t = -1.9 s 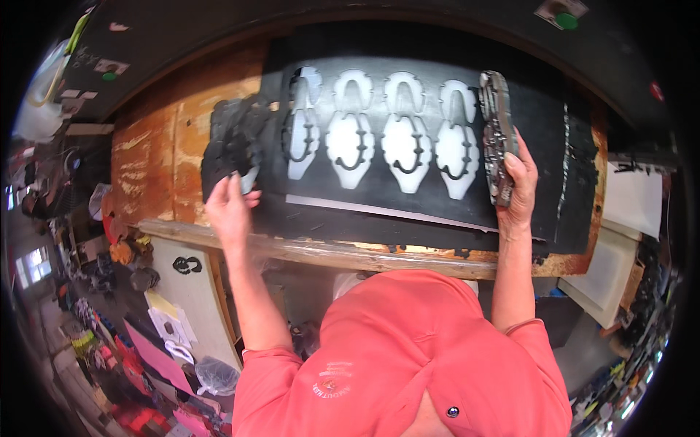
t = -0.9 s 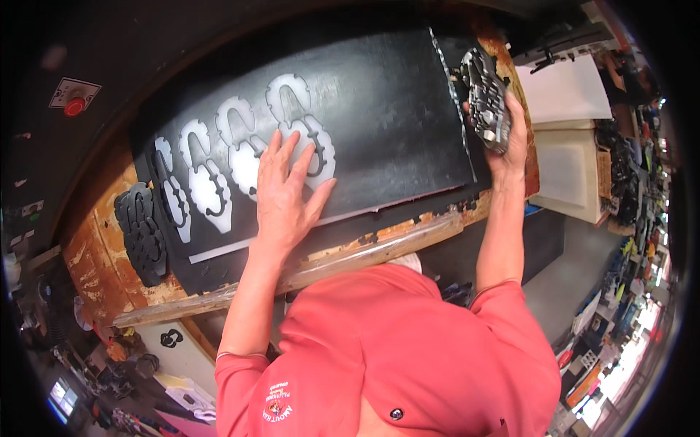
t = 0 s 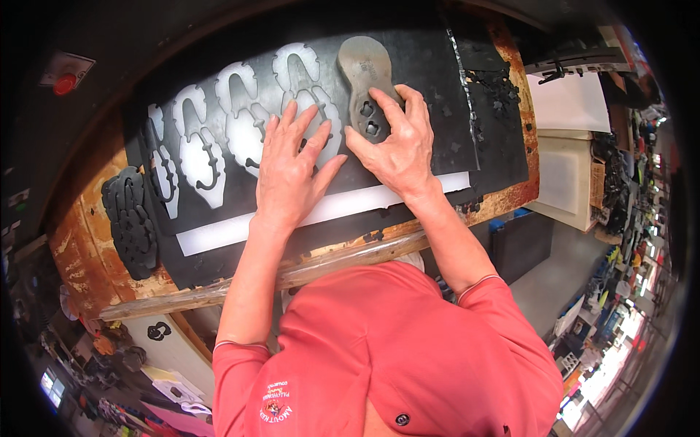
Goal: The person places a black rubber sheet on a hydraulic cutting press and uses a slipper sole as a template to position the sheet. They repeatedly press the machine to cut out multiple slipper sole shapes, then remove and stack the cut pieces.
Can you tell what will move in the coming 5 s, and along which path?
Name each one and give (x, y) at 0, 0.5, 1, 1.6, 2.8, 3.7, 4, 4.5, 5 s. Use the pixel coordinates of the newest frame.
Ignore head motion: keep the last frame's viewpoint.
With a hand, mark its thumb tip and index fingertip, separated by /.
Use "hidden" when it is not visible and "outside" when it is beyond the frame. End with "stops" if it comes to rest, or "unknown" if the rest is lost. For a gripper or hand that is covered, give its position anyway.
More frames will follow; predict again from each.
sole-shaped metal cutting die: (367, 87) (368, 109) (368, 109) (368, 109) (368, 109) (404, 85) (412, 92) (414, 90) (417, 88)
black rubber sheet: (323, 118) (297, 124) stops
black cut rubber sole piece: hidden hidden hidden hidden hidden (393, 99) (388, 112) (244, 142) (150, 208)
sliding wooden press table with cutting board: (306, 219) (306, 219) (305, 188) (304, 161) (303, 189) (306, 210) stops
left hand: (334, 159)/(329, 125) (310, 219)/(310, 200) (312, 244)/(309, 249) (308, 231)/(300, 240) (322, 241)/(313, 247) (426, 159)/(401, 137) (378, 138)/(378, 134) (222, 189)/(230, 194) (146, 249)/(149, 248)
right hand: (352, 131)/(374, 93) (405, 130)/(408, 107) (432, 129)/(449, 107) (440, 155)/(437, 152) (410, 150)/(424, 126) (412, 103)/(407, 79) (421, 100)/(411, 76) (427, 99)/(418, 74) (428, 95)/(418, 70)

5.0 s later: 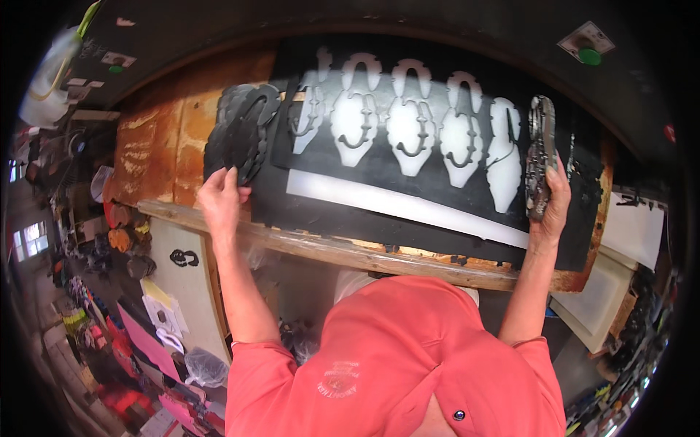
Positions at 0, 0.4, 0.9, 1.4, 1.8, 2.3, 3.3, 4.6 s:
sole-shaped metal cutting die: (540, 156) (541, 159) (588, 194) (532, 150) (518, 144) (522, 152) (507, 160) (507, 160)
black cut rubber sole piece: (247, 137) (229, 136) stops
sliding wooden press table with cutting board: (366, 208) (366, 208) (366, 208) (366, 208) (366, 208) (366, 208) (398, 194) (404, 182)
left hand: (232, 168)/(234, 169) (362, 157)/(362, 125) (392, 171)/(397, 124) (488, 213)/(504, 189) (480, 229)/(489, 224) (480, 219)/(489, 214) (432, 242)/(432, 242) (432, 235)/(423, 235)
right hand: (547, 166)/(544, 142) (569, 172)/(550, 146) (580, 208)/(601, 197) (526, 184)/(554, 162) (510, 176)/(535, 153) (506, 183)/(535, 162) (540, 189)/(548, 183) (497, 240)/(498, 238)

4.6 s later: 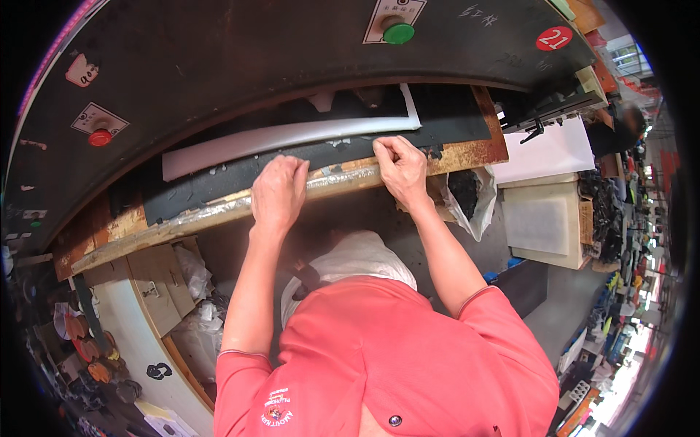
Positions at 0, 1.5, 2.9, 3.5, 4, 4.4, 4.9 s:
sole-shaped metal cutting die: (367, 96) (400, 77) (380, 66) (384, 58) (385, 55) (385, 52) (387, 50)
stack of black cut sole pieces: (127, 161) (127, 161) (127, 161) (135, 149) (134, 140) (99, 149) (124, 152)
black cut rubber sole piece: hidden (384, 64) (141, 130) hidden hidden hidden hidden
sliding wooden press table with cutting board: (290, 164) (230, 188) stops
left hand: (304, 162)/(297, 166) (388, 78)/(385, 81) (135, 147)/(139, 150) (133, 160)/(116, 178) (140, 153)/(120, 156) (106, 161)/(85, 150) (126, 181)/(108, 172)
right hand: (375, 142)/(377, 142) (394, 57)/(393, 53) (363, 83)/(377, 58) (371, 79)/(383, 54) (376, 77)/(387, 53) (379, 75)/(391, 51) (385, 74)/(395, 51)

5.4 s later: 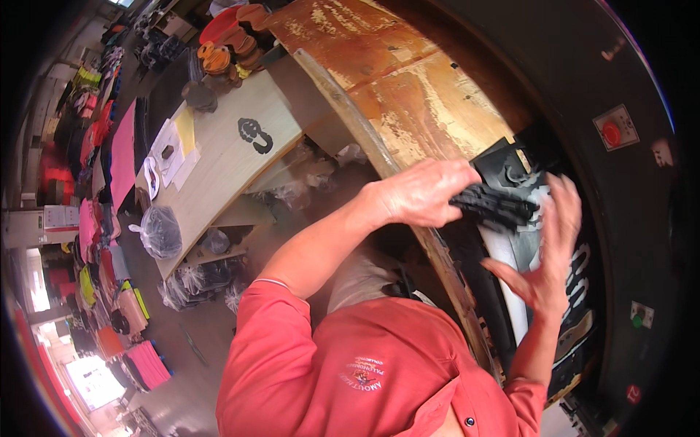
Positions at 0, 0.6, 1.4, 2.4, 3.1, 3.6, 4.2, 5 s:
sole-shaped metal cutting die: (575, 333) (575, 333) (575, 333) (575, 333) (570, 335) (571, 343) (564, 329) (535, 362)
black rubber sheet: (552, 246) (552, 246) (552, 246) (552, 246) (548, 262) (558, 275) (515, 291) (529, 285)
stack of black cut sole pieces: (492, 204) (362, 167) (256, 130) stops
left hand: (453, 208)/(471, 180) (328, 182)/(353, 136) (247, 119)/(244, 118) (235, 145)/(232, 144) (512, 302)/(541, 288) (530, 317)/(535, 313) (455, 369)/(461, 362) (493, 267)/(515, 240)
right hand: (496, 257)/(547, 196) (366, 204)/(381, 164) (259, 143)/(275, 128) (267, 140)/(276, 135) (543, 337)/(564, 349) (556, 347)/(572, 342) (538, 336)/(560, 333) (504, 368)/(532, 367)

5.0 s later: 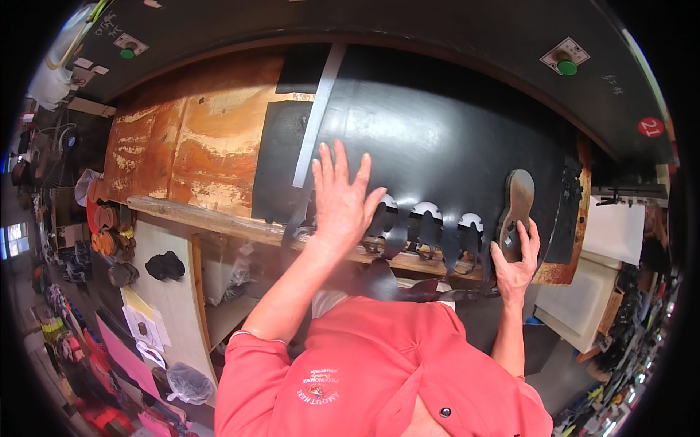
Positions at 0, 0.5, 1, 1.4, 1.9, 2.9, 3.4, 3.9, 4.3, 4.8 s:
sole-shaped metal cutting die: (515, 214) (516, 206) (484, 165) (349, 97) (348, 107) hidden hidden (345, 122) (357, 108) (390, 117)
sliding wooden press table with cutting board: (334, 197) (334, 197) (334, 197) (334, 197) (334, 197) (356, 187) (346, 182) (323, 199) (320, 211) (320, 211)
left hand: (376, 191)/(365, 154) (340, 164)/(333, 129) (336, 168)/(329, 133) (334, 171)/(318, 128) (320, 173)/(315, 142) (305, 183)/(292, 191) (302, 183)/(291, 186) (307, 190)/(301, 170) (325, 169)/(327, 147) (390, 155)/(381, 144)
right hand: (494, 246)/(518, 220) (495, 237)/(519, 209) (467, 199)/(493, 171) (340, 141)/(359, 106) (345, 153)/(373, 115) (450, 207)/(456, 216) (451, 208)/(458, 221) (411, 159)/(427, 138) (346, 148)/(368, 111) (388, 130)/(397, 111)

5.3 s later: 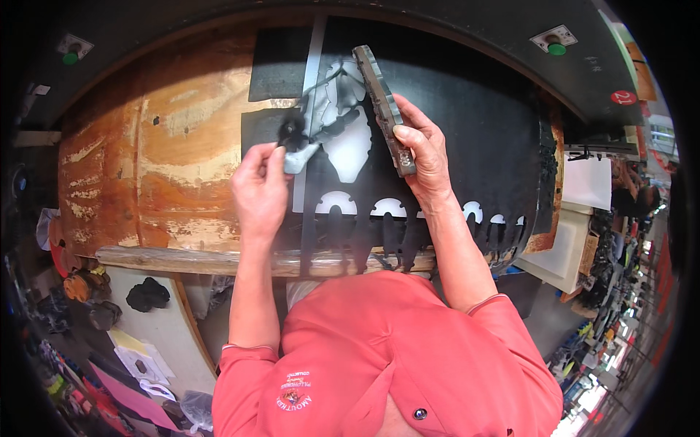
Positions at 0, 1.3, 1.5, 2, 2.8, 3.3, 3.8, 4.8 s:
sole-shaped metal cutting die: (384, 109) (398, 111) (389, 108) (370, 118) (370, 118) (370, 118) (363, 157) (388, 145)
black cut rubber sole piece: (306, 122) (206, 157) stops
sliding wooden press table with cutting board: (306, 213) (306, 213) (306, 213) (333, 183) (357, 194) (334, 238) (318, 274) (318, 274)
left hand: (279, 149)/(282, 147) (313, 181)/(303, 155) (317, 234)/(318, 234) (327, 220)/(320, 230) (326, 208)/(309, 225) (332, 260)/(319, 272) (347, 252)/(348, 237) (410, 235)/(395, 203)
right hand: (395, 127)/(389, 99) (384, 156)/(410, 116) (382, 159)/(411, 124) (546, 142)/(540, 146) (463, 191)/(464, 200) (467, 222)/(463, 231) (372, 228)/(395, 188) (410, 208)/(405, 169)

